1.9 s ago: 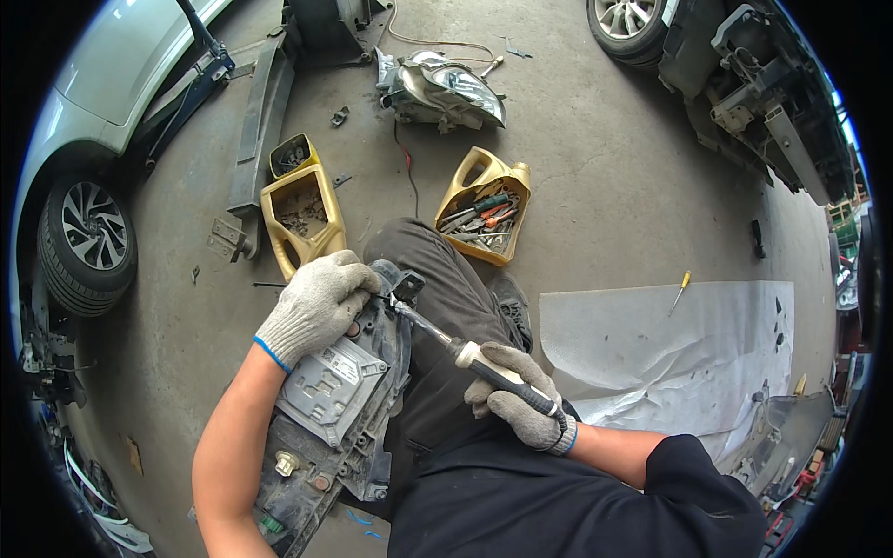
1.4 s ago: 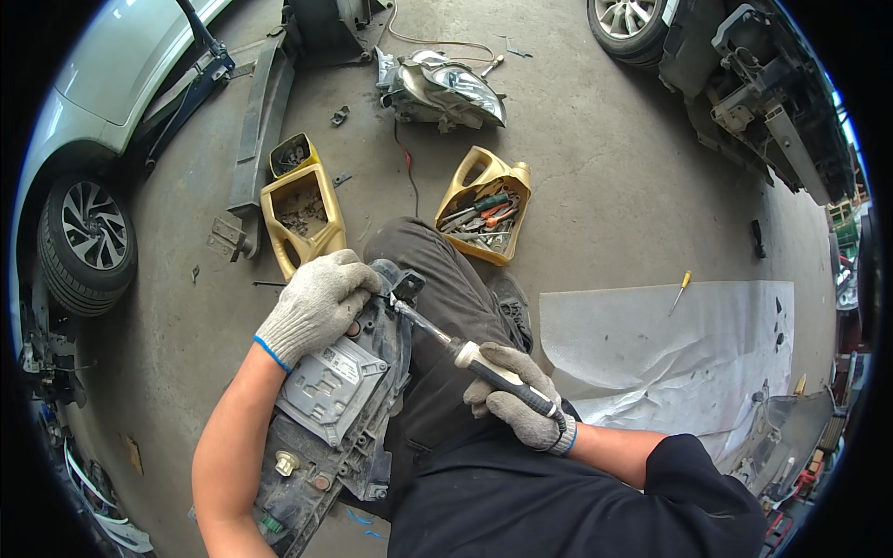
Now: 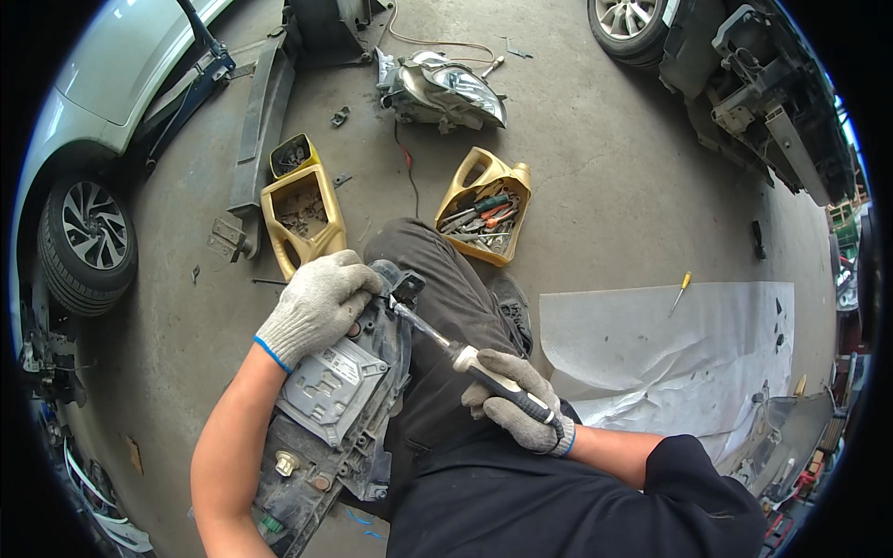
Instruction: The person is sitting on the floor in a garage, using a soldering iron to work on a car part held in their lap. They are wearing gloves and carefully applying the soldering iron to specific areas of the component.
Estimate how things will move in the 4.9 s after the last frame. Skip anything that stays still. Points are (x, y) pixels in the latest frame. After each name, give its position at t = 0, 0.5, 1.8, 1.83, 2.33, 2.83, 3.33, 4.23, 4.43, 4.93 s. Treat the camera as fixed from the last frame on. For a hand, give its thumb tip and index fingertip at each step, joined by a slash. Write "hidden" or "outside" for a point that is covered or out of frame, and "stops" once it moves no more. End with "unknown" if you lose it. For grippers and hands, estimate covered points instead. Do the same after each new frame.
right hand: (489, 406)/(482, 353) (488, 409)/(484, 355) (486, 410)/(480, 356) (486, 410)/(479, 357) (481, 410)/(478, 356) (484, 410)/(474, 361) (481, 412)/(472, 361) (502, 406)/(475, 388) stops

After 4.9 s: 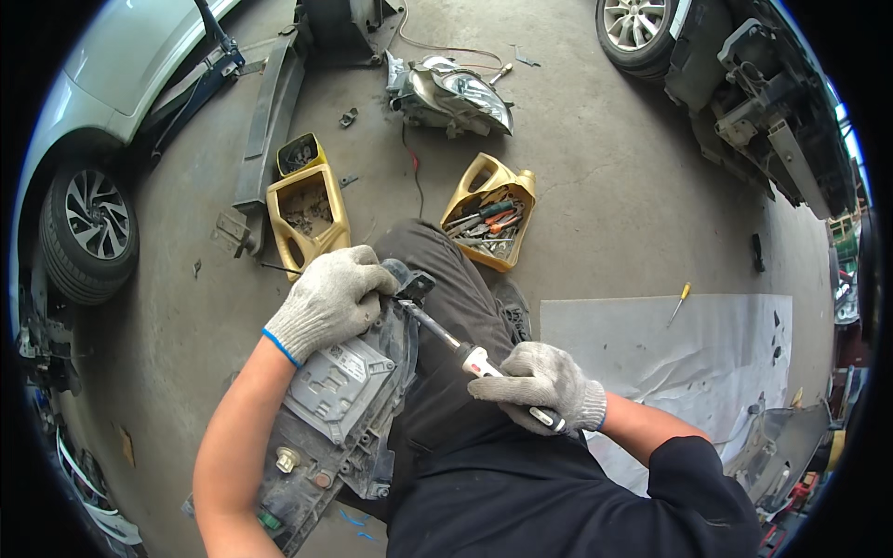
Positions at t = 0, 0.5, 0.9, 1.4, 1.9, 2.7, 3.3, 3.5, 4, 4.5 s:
right hand: (505, 402)/(474, 388) (511, 403)/(484, 385) (503, 398)/(479, 373) (506, 395)/(494, 348) stops

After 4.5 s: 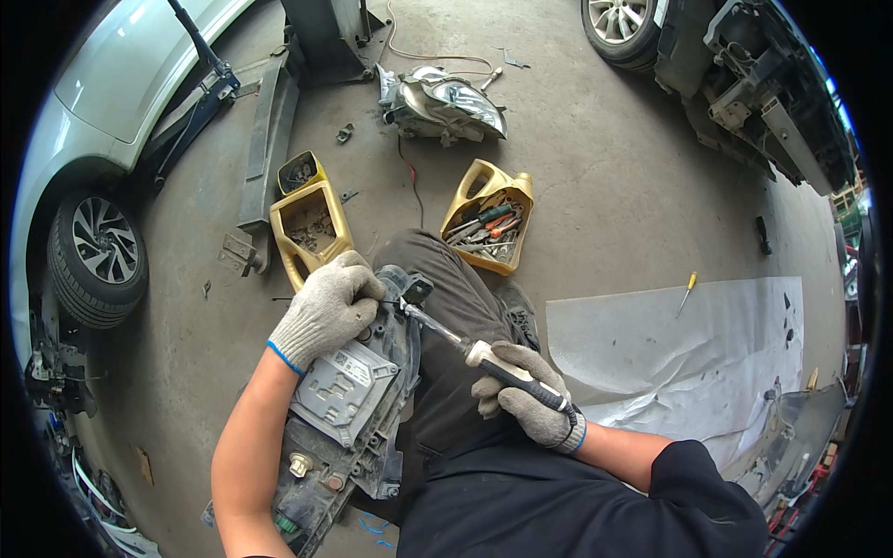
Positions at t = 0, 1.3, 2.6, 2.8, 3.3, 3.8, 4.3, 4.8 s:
soldering iron with black and white handle: (481, 356) (519, 335) (482, 364) stops
right hand: (503, 394)/(494, 345) (573, 401)/(537, 373) (503, 389)/(486, 382) (501, 389)/(483, 385) (497, 386)/(479, 386) (498, 386)/(479, 386) (498, 385)/(479, 379) (501, 387)/(484, 386)

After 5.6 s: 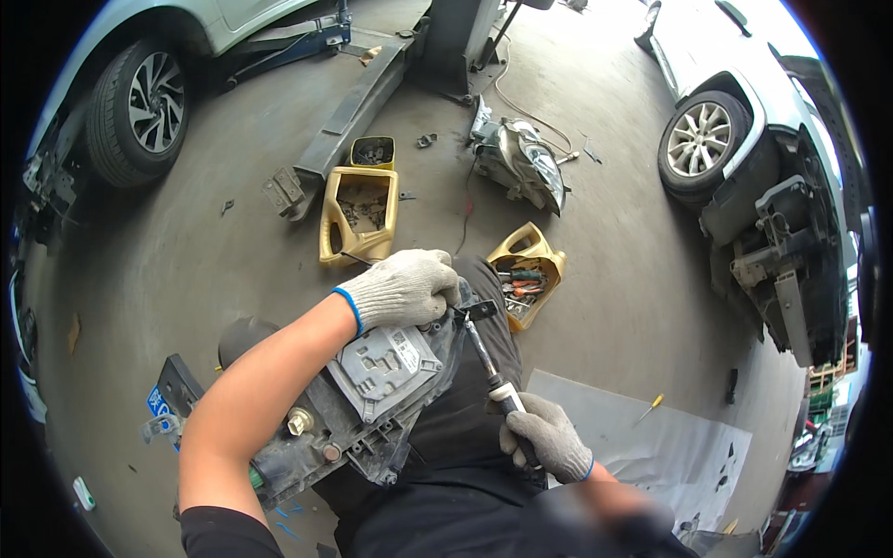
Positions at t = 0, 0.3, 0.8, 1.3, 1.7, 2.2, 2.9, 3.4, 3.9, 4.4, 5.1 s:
right hand: (511, 418)/(493, 411) (510, 415)/(495, 410) (510, 414)/(495, 406) (505, 414)/(494, 405) (504, 415)/(493, 404) (502, 414)/(493, 400) (500, 414)/(492, 400) (500, 412)/(492, 398) stops

